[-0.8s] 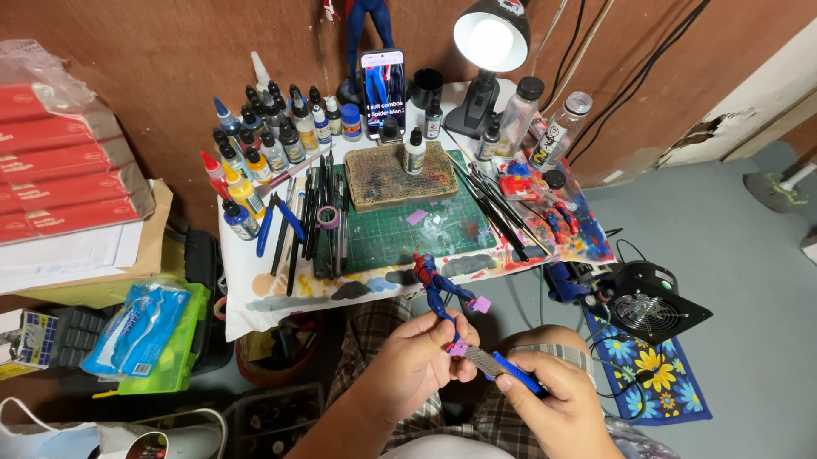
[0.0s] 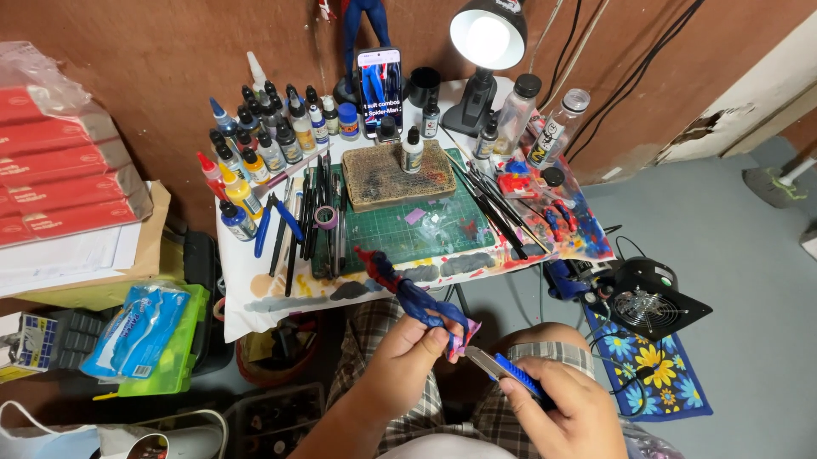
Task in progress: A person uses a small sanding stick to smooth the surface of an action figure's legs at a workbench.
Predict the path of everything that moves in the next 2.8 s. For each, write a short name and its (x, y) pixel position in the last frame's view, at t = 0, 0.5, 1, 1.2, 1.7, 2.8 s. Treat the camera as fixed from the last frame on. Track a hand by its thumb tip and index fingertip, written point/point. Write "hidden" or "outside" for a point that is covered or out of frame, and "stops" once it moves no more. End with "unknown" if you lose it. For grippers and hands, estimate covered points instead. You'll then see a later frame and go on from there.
small red and blue Spider-Man action figure: (411, 296) (412, 310) (432, 302) (431, 302) (433, 299) (447, 410)
blue utility knife: (506, 372) (517, 368) (514, 338) (512, 333) (503, 331) (558, 337)
left hand: (447, 330)/(461, 335) (445, 337)/(456, 320) (454, 329)/(470, 341) (453, 332)/(472, 339) (455, 326)/(465, 335) (454, 377)/(473, 370)
right hand: (507, 385)/(510, 374) (514, 378)/(520, 369) (474, 358)/(494, 337) (470, 349)/(492, 334) (466, 344)/(489, 333) (534, 330)/(540, 327)

